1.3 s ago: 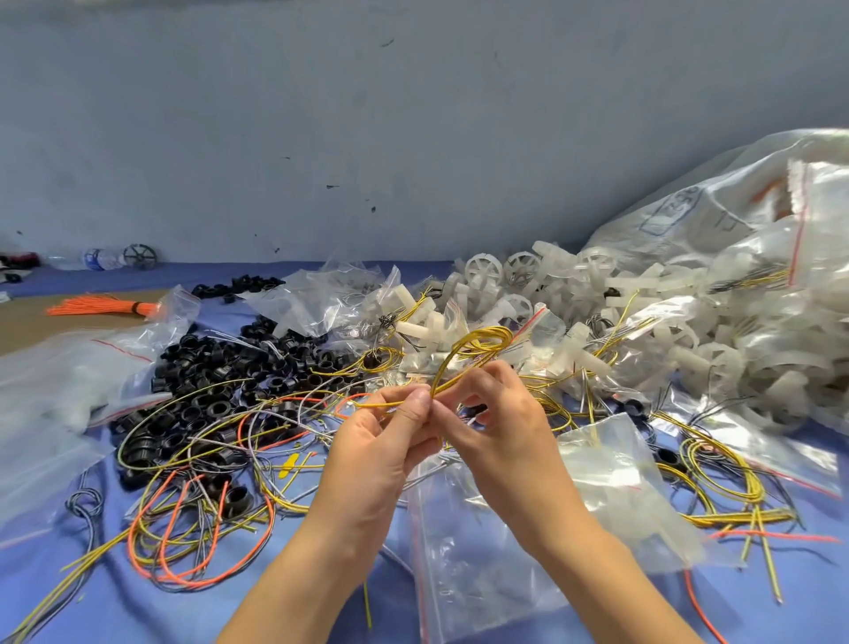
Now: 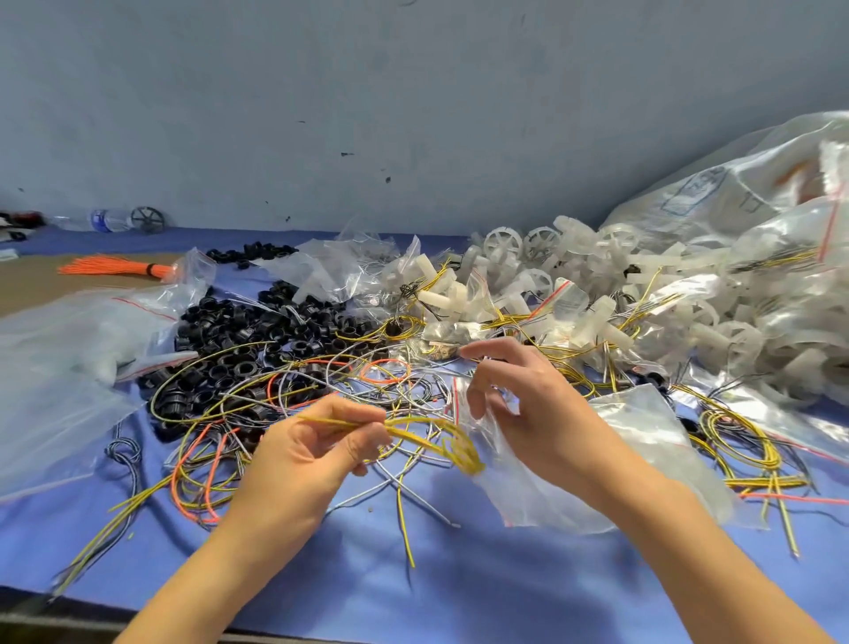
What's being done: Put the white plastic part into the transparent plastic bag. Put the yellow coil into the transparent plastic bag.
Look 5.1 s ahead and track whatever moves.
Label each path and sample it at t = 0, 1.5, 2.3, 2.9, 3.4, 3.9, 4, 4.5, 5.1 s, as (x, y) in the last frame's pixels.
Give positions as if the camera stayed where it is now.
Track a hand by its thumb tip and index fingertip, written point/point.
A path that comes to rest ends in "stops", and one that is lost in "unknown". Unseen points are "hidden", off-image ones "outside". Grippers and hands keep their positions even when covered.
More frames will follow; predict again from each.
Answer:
yellow wire coil: (444, 442) hidden hidden (525, 462) stops
clear zip bag with white plastic parts: (590, 471) (572, 492) (550, 486) (550, 494) (533, 492) stops
small clear bag of metal parts: (444, 339) (444, 339) (444, 339) (444, 339) (444, 339) (460, 335) (464, 334) (426, 295) (425, 348)
left hand: (385, 433)/(386, 422) (541, 467)/(540, 455) (420, 392)/(461, 389) (497, 400)/(507, 385) (445, 362)/(461, 357) (460, 340)/(465, 303) (448, 340)/(461, 298) (364, 275)/(366, 288) (329, 266)/(314, 234)
right hand: (493, 394)/(474, 411) (495, 403)/(466, 388) (502, 400)/(476, 393) (590, 370)/(560, 370) (580, 370)/(562, 376) (618, 351)/(593, 354) (620, 354)/(596, 357) (612, 352)/(591, 358) (578, 361)/(559, 366)

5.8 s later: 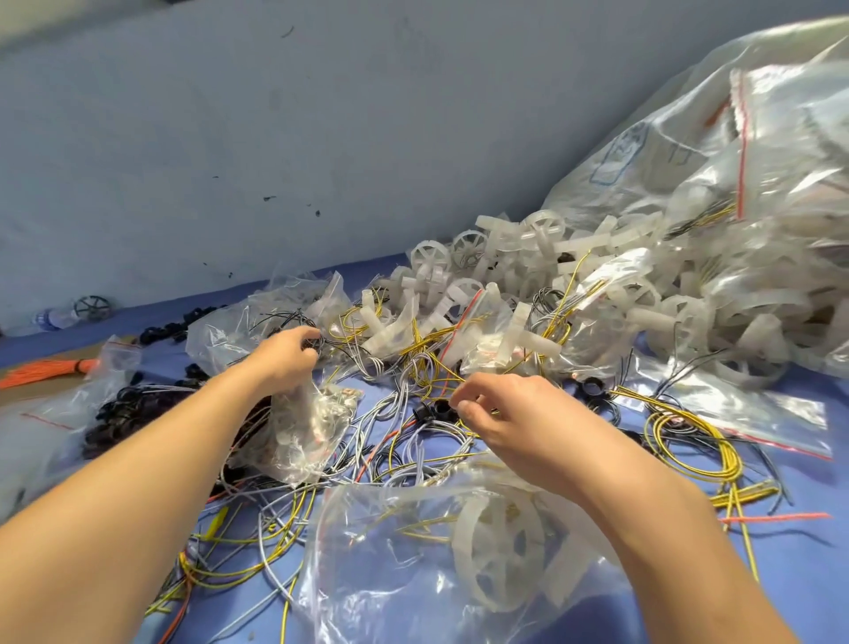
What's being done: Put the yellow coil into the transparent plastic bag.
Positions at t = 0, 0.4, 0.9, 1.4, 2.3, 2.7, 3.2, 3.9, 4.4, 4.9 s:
black wire coil: (285, 325) (316, 301) (377, 368) (340, 402) (351, 388) (350, 394) (335, 409) (358, 385) (318, 392) (267, 462)
left hand: (306, 349)/(319, 331) (298, 290)/(323, 288) (329, 370)/(346, 367) (300, 393)/(313, 387) (290, 402)/(297, 400) (292, 405)/(298, 407) (248, 414)/(237, 425) (235, 428)/(231, 427) (264, 418)/(325, 413) (256, 443)/(290, 405)
right hand: (463, 397)/(450, 404) (463, 378)/(448, 368) (395, 379)/(382, 395) (351, 396)/(341, 421) (352, 415)/(325, 409) (349, 429)/(323, 421) (379, 417)/(355, 393) (430, 364)/(393, 374) (369, 360)/(333, 367) (293, 426)/(284, 434)

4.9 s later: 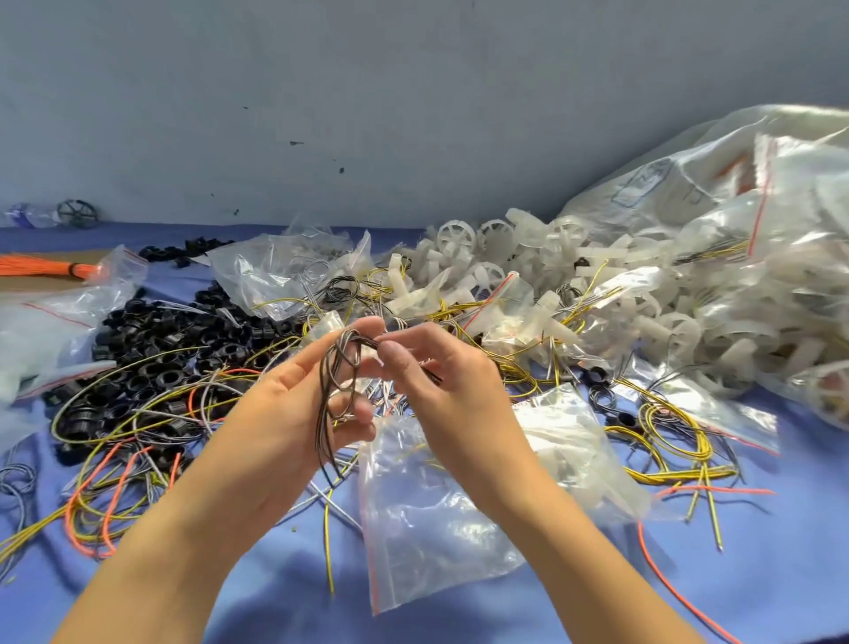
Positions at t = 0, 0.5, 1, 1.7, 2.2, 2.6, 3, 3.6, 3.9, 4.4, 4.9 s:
clear zip bag with white plastic parts: (484, 505) (484, 505) (509, 491) (504, 479) (485, 485) (473, 493) stops
black wire coil: (341, 378) (266, 456) (340, 505) (400, 499) (445, 495) (468, 473) stops
grey wire coil: hidden hidden hidden hidden hidden (414, 371) (423, 367) (408, 355) (399, 339) (412, 294) (418, 317)
left hand: (358, 354)/(384, 329) (286, 410)/(298, 415) (384, 459)/(384, 485) unknown
right hand: (386, 346)/(375, 353) (400, 455)/(335, 446) (402, 416)/(385, 429) (376, 467)/(355, 461) (434, 381)/(403, 364) (522, 377)/(498, 376) (519, 388)/(500, 387) (510, 379)/(498, 366) (515, 397)/(497, 371) (435, 330)/(438, 286) (433, 326)/(417, 318)

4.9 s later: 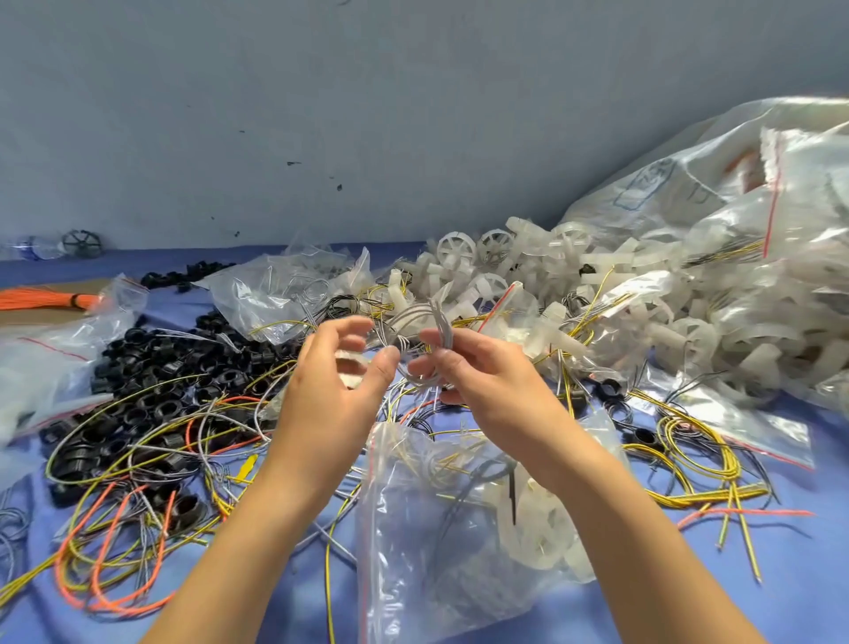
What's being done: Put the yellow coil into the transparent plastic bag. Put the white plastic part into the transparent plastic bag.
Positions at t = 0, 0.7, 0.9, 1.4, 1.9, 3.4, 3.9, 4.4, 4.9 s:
yellow wire coil: hidden hidden hidden hidden (487, 430) (530, 403) (527, 404) (527, 410) (537, 428)
clear zip bag with white plastic parts: (478, 524) (478, 524) (478, 524) (487, 534) (465, 446) (470, 410) (465, 412) (463, 415) (473, 433)
black wire coil: (478, 498) (478, 498) (478, 498) (480, 507) (483, 448) (517, 476) (513, 478) (514, 480) (519, 511)
grey wire coil: (415, 339) (374, 369) (305, 435) (371, 527) (424, 464) (442, 438) (442, 447) (446, 453) (462, 469)
left hand: (390, 346)/(373, 323) (348, 379)/(365, 379) (280, 440)/(302, 452) (351, 501)/(361, 536) (374, 382)/(389, 424) (363, 275)/(381, 290) (371, 281)/(385, 296) (391, 289)/(402, 293) (439, 304)/(453, 303)
right hand: (432, 347)/(414, 340) (406, 360)/(381, 347) (405, 367)/(385, 351) (374, 422)/(391, 441) (417, 299)/(399, 304) (563, 281)/(539, 281) (557, 282)/(537, 277) (552, 277)/(531, 277) (454, 302)/(449, 295)

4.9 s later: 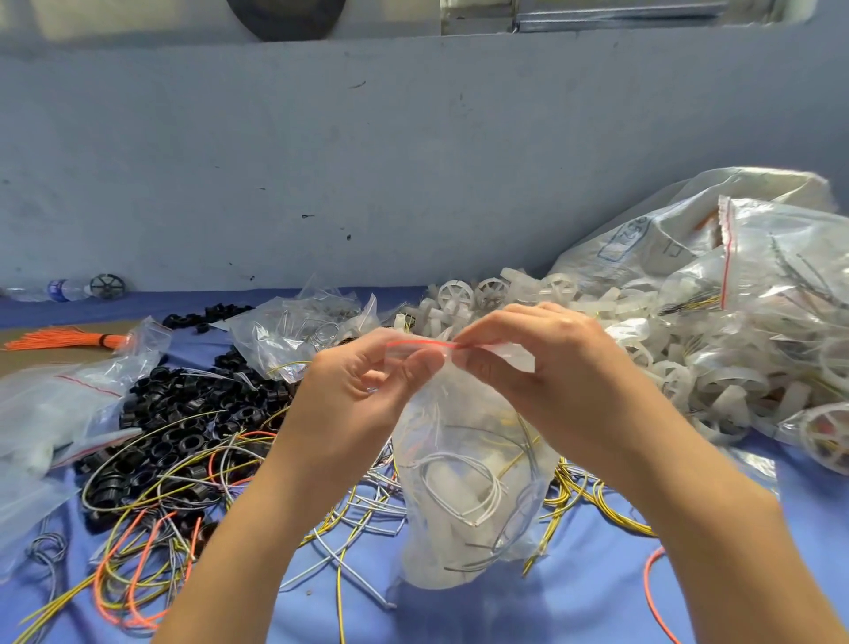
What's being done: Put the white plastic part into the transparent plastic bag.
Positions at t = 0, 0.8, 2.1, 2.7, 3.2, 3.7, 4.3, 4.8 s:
yellow wire coil: (517, 454) hidden (490, 450) hidden hidden hidden hidden hidden
clear zip bag with white plastic parts: (467, 458) (464, 457) (443, 453) (466, 478) (483, 457) (471, 445) (457, 411) (600, 336)
black wire coil: (501, 518) (496, 525) (471, 527) (501, 529) (539, 515) (543, 531) (557, 449) (779, 360)
grey wire coil: (458, 487) (458, 489) (423, 495) (461, 514) (492, 498) (488, 495) (482, 412) (657, 341)
left hand: (440, 354)/(451, 352) (404, 344)/(415, 361) (409, 331)/(399, 301) (493, 360)/(479, 368) (410, 377)/(383, 370) (462, 478)/(453, 433) (444, 383)/(468, 388) (709, 406)/(665, 362)
right hand: (452, 352)/(448, 346) (431, 348)/(436, 350) (501, 324)/(504, 329) (517, 326)/(509, 341) (576, 310)/(567, 328) (567, 310)/(559, 323) (522, 415)/(503, 408) (705, 343)/(699, 338)

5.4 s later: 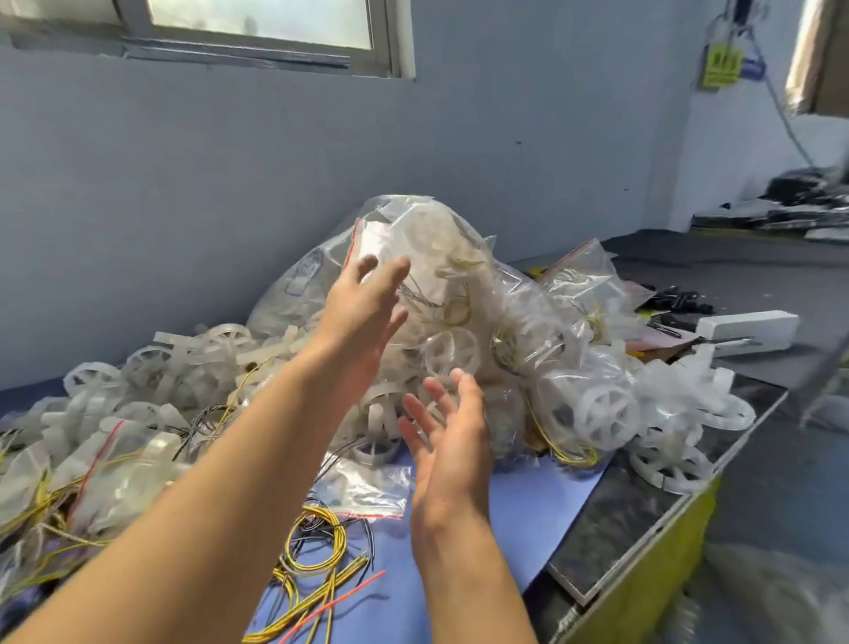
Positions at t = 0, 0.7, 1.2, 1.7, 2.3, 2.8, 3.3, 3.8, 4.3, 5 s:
left hand: (406, 258)/(387, 254) outside outside unknown
right hand: (462, 374)/(446, 363) outside outside outside outside outside outside (89, 542)/(104, 515) (56, 546)/(79, 517) (54, 516)/(4, 550)

